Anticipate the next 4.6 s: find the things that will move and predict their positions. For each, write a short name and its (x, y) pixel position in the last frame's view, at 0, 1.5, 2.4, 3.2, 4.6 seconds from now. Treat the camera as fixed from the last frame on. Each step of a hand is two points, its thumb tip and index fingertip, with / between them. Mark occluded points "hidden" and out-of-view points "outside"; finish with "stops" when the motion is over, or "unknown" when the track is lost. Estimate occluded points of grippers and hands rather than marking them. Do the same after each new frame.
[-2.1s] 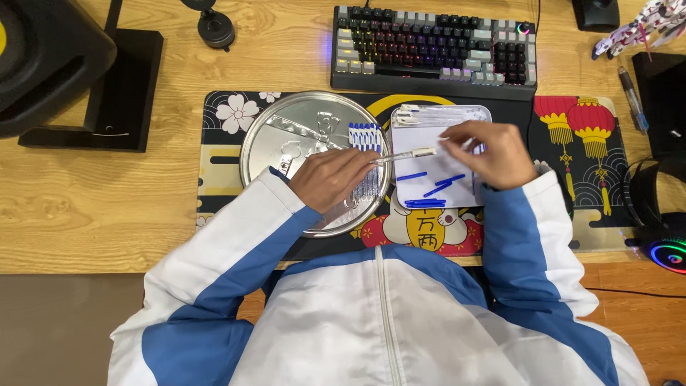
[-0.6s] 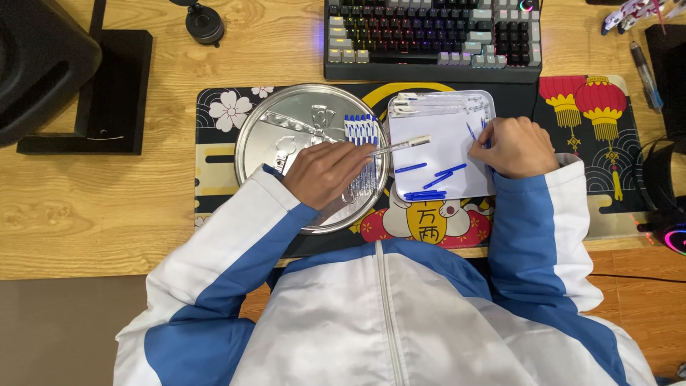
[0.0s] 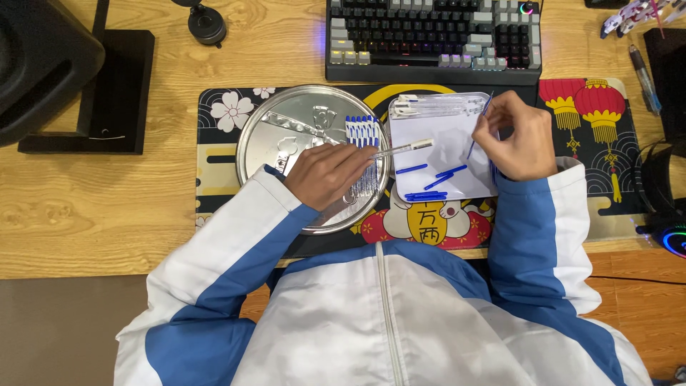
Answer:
thin blue ink refill: (479, 125) (474, 126) (462, 135) hidden hidden
right hand: (483, 122)/(488, 117) (475, 128)/(455, 129) (463, 138)/(443, 138) (439, 187)/(432, 173) (438, 183)/(439, 171)

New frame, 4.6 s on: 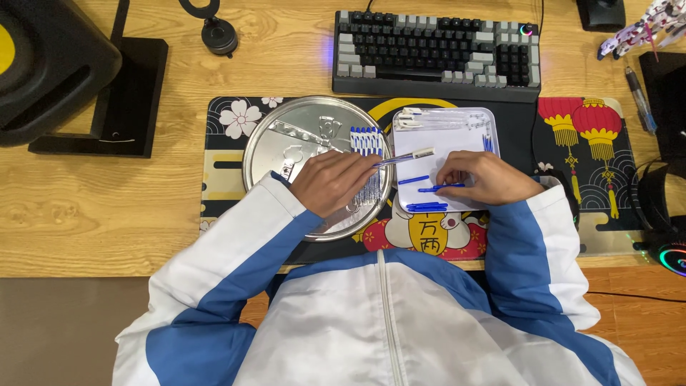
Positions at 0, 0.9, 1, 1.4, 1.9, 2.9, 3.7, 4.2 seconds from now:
blue pen plunger: (450, 186) (438, 189) (437, 189) (434, 173) (457, 167) (455, 159) stops
blue pen plunger: (433, 190) (415, 195) stops
right hand: (440, 195)/(441, 183) (421, 199)/(415, 191) (420, 200)/(415, 192) (429, 180)/(426, 173) (445, 173)/(453, 167) (452, 162)/(448, 159) (454, 160)/(440, 162) (456, 157)/(441, 157)

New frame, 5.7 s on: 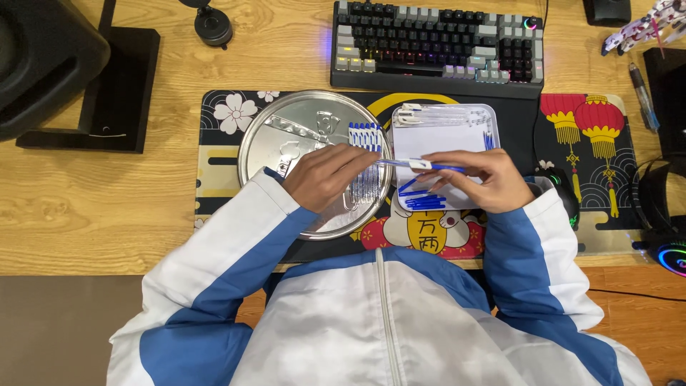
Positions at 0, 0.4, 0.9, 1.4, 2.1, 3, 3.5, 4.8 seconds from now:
clear pen barrel with white clip: (394, 162) (396, 168) (397, 172) (395, 169) (394, 160) (397, 179) (400, 175) (401, 182)
blue pen plunger: (445, 167) (439, 173) (438, 182) (434, 179) (439, 165) (429, 190) (431, 181) (435, 189)
left hand: (364, 166)/(380, 154) (368, 172)/(381, 163) (368, 170)/(380, 162) (365, 165)/(377, 157) (361, 164)/(374, 155) (370, 172)/(378, 167) (372, 173)/(384, 164) (375, 180)/(389, 168)
right hand: (447, 171)/(430, 157) (435, 179)/(417, 164) (434, 196)/(411, 170) (444, 188)/(411, 171) (451, 166)/(431, 149) (434, 197)/(404, 182) (423, 187)/(408, 170) (416, 196)/(408, 180)

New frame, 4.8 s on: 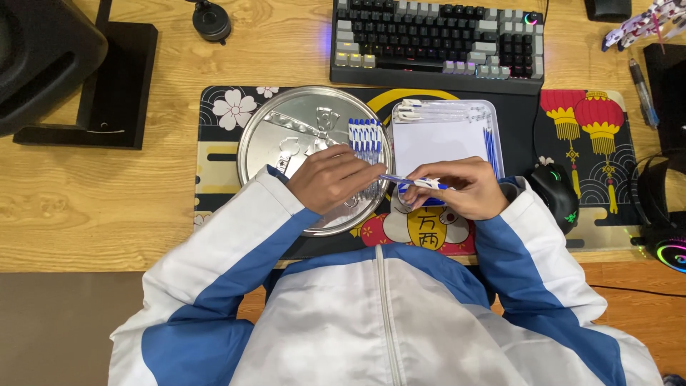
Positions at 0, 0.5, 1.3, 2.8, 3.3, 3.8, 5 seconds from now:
clear pen barrel with white clip: (401, 179) (388, 170) (344, 151) (351, 149) stops
left hand: (375, 177)/(389, 165) (381, 183)/(396, 163) (342, 161)/(335, 135) (351, 162)/(344, 128) (352, 160)/(343, 136) (351, 160)/(343, 133) (349, 157)/(354, 132)
right hand: (416, 193)/(408, 177) (416, 177)/(410, 145) (429, 158)/(412, 147) (432, 155)/(413, 148) (436, 151)/(428, 145) (437, 154)/(431, 149) (436, 153)/(435, 128)

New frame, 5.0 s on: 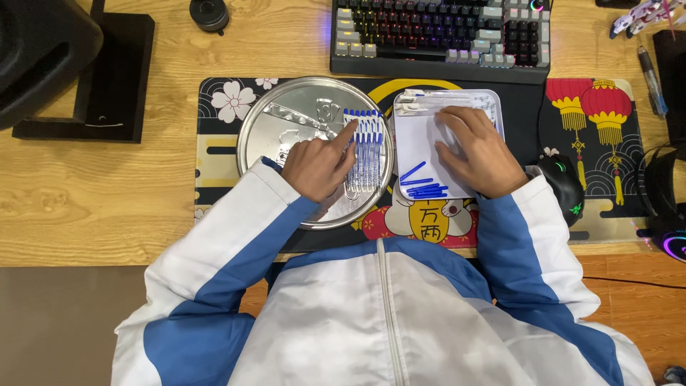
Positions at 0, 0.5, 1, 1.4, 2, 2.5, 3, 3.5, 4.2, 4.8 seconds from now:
clear pen barrel with white clip: (439, 112) (449, 135) (454, 116) (440, 160) (410, 174) (409, 166) (407, 167) (407, 162) stops
left hand: (350, 149)/(354, 124) (350, 149)/(356, 119) (350, 144)/(360, 120) (368, 157)/(382, 136) (377, 178)/(389, 166) (375, 172)/(381, 161) (375, 173)/(379, 164) (375, 169)/(382, 159) stops
right hand: (438, 144)/(437, 119) (450, 138)/(449, 132) (452, 125)/(458, 121) (424, 169)/(417, 158) (418, 176)/(405, 163) (492, 113)/(492, 101) (487, 104)/(493, 98) (473, 110)/(471, 103) (447, 151)/(442, 148) (457, 147)/(449, 145)

